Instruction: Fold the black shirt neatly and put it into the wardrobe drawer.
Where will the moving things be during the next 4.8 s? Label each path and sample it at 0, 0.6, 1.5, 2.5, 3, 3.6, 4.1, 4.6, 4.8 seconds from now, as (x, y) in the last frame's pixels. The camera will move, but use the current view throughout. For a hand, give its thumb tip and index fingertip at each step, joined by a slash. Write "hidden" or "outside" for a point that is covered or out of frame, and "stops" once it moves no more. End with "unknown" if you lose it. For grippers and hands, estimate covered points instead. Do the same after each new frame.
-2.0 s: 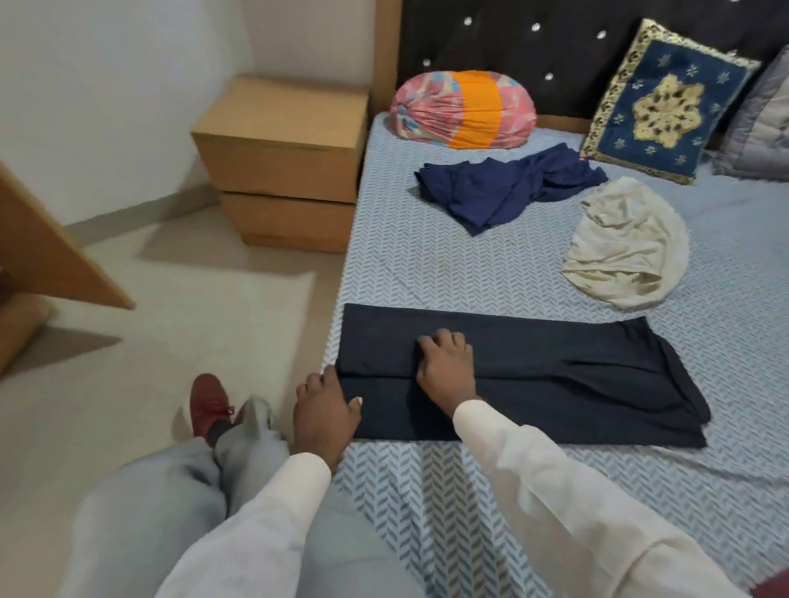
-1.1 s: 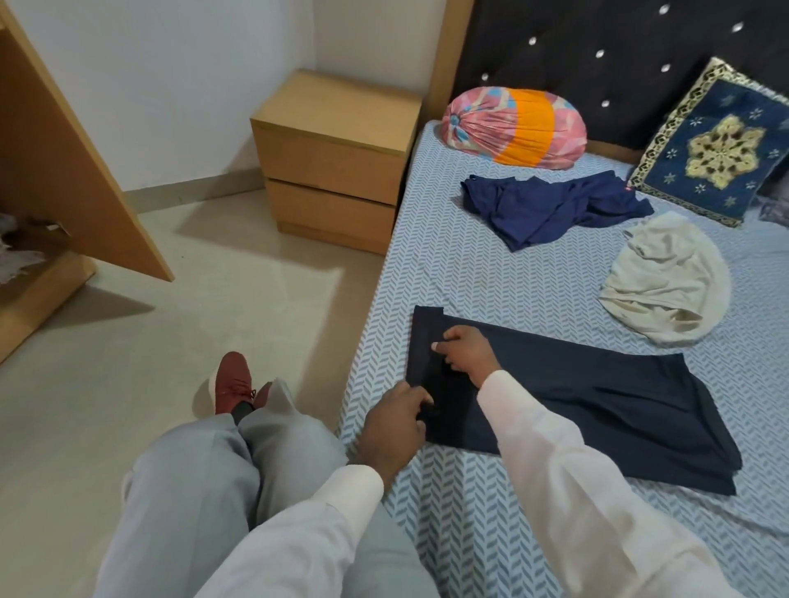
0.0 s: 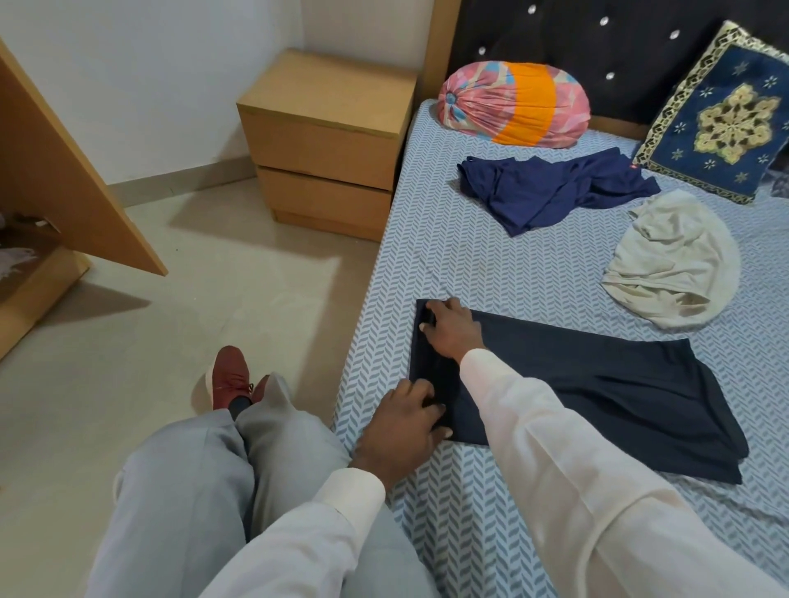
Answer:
black polo shirt: (577, 388) (575, 388) (497, 393) (531, 393) (536, 397) (529, 393) (513, 395) (439, 388) (447, 389)
left hand: (448, 426)/(441, 401) (426, 410)/(422, 414) (440, 420)/(423, 377) (470, 413)/(467, 371) (458, 425)/(476, 391) (472, 432)/(471, 390) (461, 425)/(467, 390) (358, 381)/(376, 355) (364, 378)/(369, 359)
right hand: (423, 324)/(431, 308) (414, 349)/(428, 313) (475, 365)/(488, 315) (586, 429)/(626, 378) (617, 467)/(634, 420) (597, 400)/(609, 384) (474, 333)/(475, 315) (427, 302)/(430, 294) (447, 325)/(450, 318)

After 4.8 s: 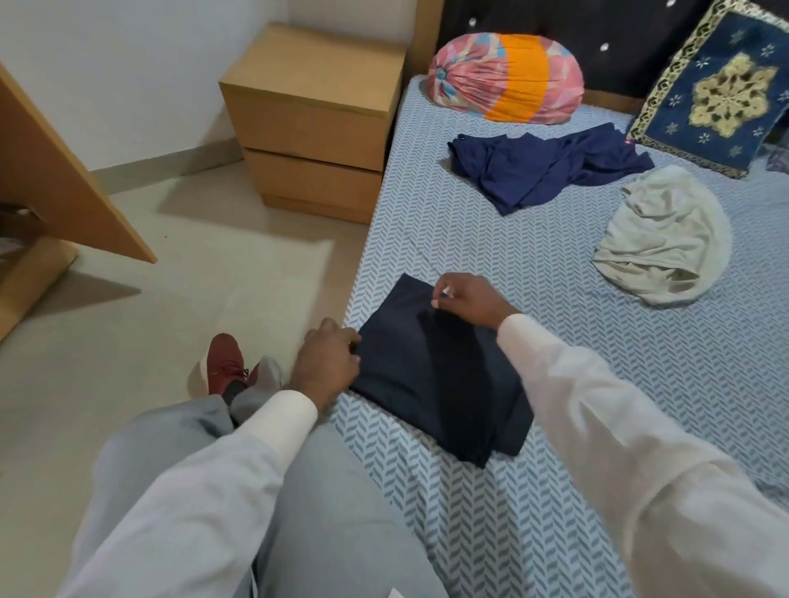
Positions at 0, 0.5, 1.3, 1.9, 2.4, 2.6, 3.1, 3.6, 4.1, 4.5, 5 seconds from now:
black polo shirt: (438, 367) (436, 358) (451, 359) (520, 461) (477, 403) (474, 400) (469, 400) (458, 425) (454, 423) (454, 416) (454, 414)
left hand: (354, 358)/(359, 340) (490, 470)/(480, 415) (466, 440)/(465, 423) (436, 401)/(465, 340) (430, 326)/(425, 285) (415, 363)/(394, 364) (396, 467)/(382, 463) (381, 495)/(360, 478) (417, 332)/(406, 332) (410, 320)/(404, 325) (396, 384)/(376, 394)
right hand: (437, 304)/(439, 298) (543, 351)/(507, 348) (549, 336)/(535, 334) (684, 431)/(681, 430) (554, 337)/(555, 339) (547, 389)/(558, 396) (534, 488)/(531, 479) (529, 436)/(545, 451) (529, 375)/(541, 376) (531, 366)/(539, 364) (527, 416)/(534, 413)

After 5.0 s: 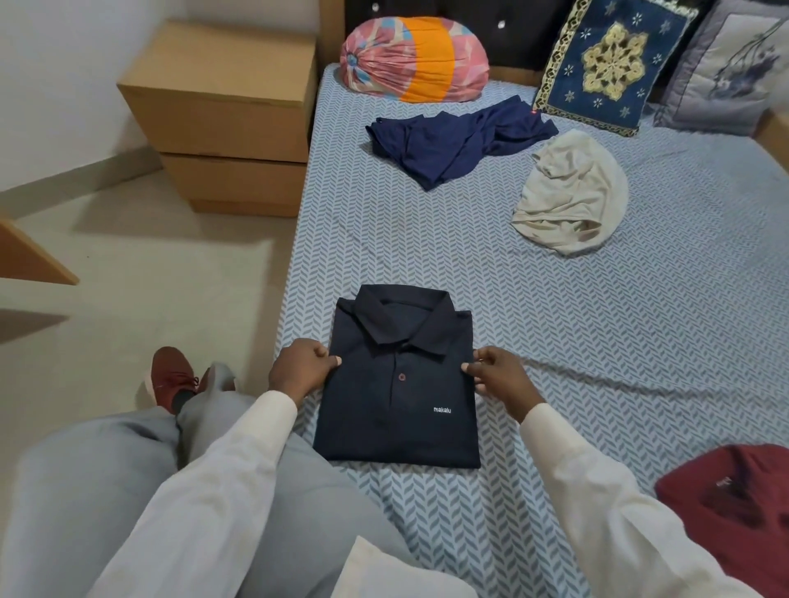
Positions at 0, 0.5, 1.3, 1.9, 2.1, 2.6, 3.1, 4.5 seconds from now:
black polo shirt: (401, 380) (400, 377) (397, 375) (398, 378) (399, 378) (401, 376) (396, 367) outside
left hand: (338, 359)/(320, 372) (349, 426)/(321, 419) (378, 406)/(371, 385) (344, 414)/(326, 401) (349, 402)/(336, 394) (367, 370)/(360, 325) (344, 360)/(353, 297) unknown
right hand: (464, 368)/(470, 365) (454, 448)/(472, 450) (398, 396)/(405, 373) (457, 410)/(468, 413) (462, 401)/(473, 398) (448, 375)/(447, 331) (445, 366)/(447, 309) unknown

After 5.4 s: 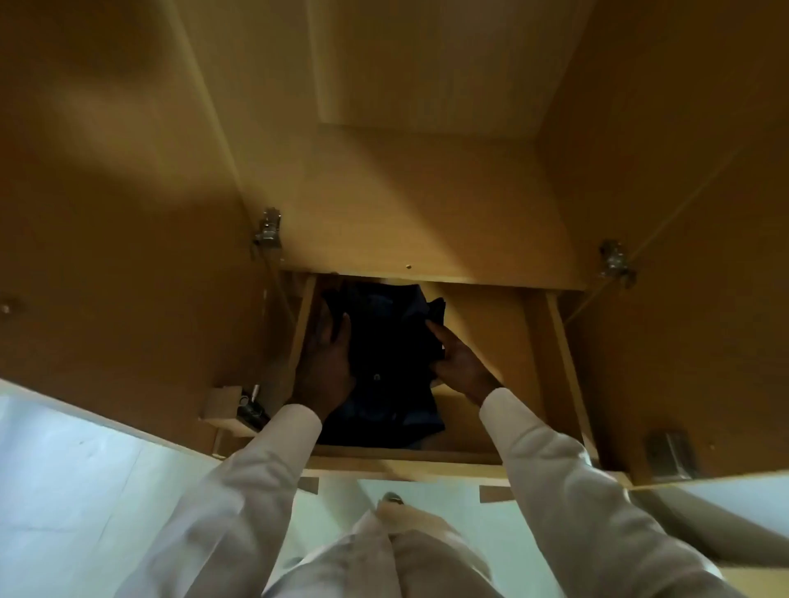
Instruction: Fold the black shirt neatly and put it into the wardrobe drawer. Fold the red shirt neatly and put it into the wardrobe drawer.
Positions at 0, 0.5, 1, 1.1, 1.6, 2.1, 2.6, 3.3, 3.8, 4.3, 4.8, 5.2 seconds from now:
black polo shirt: (385, 364) (378, 379) (377, 375) (373, 373) (370, 367) (370, 367) hidden hidden hidden hidden hidden hidden
left hand: (354, 368)/(345, 313) (332, 412)/(330, 411) (329, 405)/(323, 378) (328, 404)/(326, 374) (381, 505)/(392, 478) outside outside outside outside outside outside outside
right hand: (426, 364)/(424, 321) (420, 427)/(425, 419) (424, 442)/(440, 445) (423, 437)/(442, 439) (431, 509)/(447, 496) outside outside outside outside outside unknown

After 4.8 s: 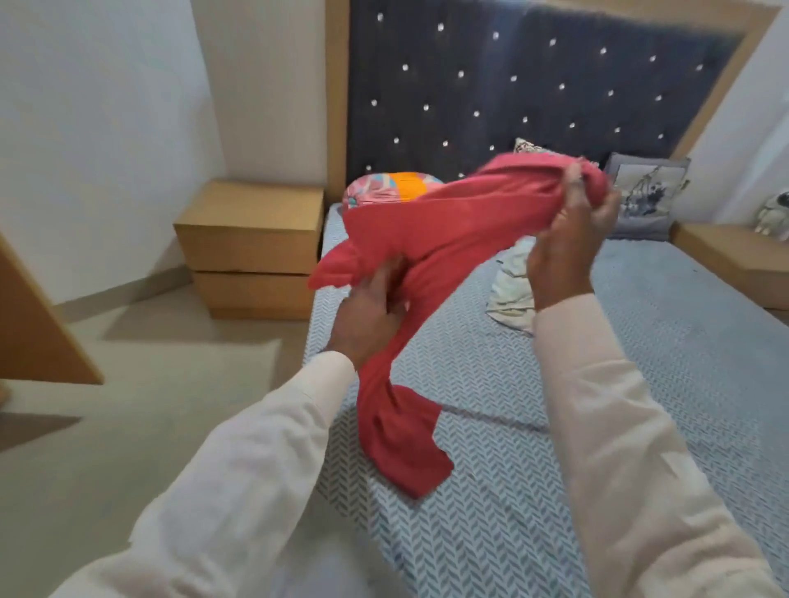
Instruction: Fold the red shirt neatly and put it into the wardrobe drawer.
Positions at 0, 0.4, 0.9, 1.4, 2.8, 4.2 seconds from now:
red shirt: (432, 253) (472, 402) (477, 387) (444, 396) (507, 421) (509, 426)
left hand: (406, 302)/(405, 269) (397, 455)/(377, 405) (376, 363)/(375, 358) (382, 439)/(374, 401) (357, 432)/(352, 422) (342, 450)/(361, 421)
right hand: (566, 166)/(576, 175) (542, 426)/(561, 425) (485, 402)/(506, 380) (485, 407)/(488, 412) (408, 415)/(416, 407) (377, 456)/(363, 441)

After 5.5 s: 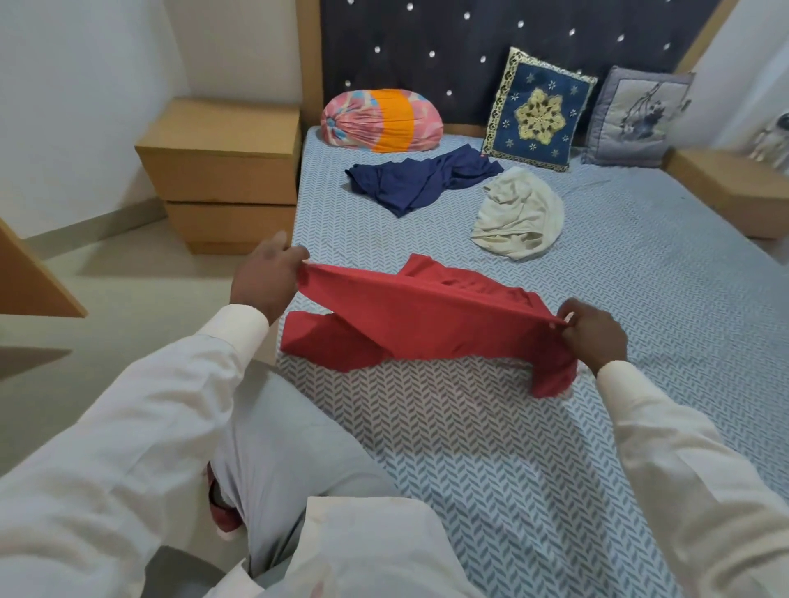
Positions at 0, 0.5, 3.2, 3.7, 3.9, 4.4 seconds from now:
red shirt: (432, 318) (427, 296) hidden (468, 355) (472, 352) (473, 348)
left hand: (290, 270)/(297, 262) (325, 226)/(331, 222) (400, 383)/(397, 366) (418, 396)/(417, 334) (419, 396)/(417, 329) (419, 385)/(412, 326)
right hand: (560, 331)/(559, 323) (523, 272)/(515, 276) unknown

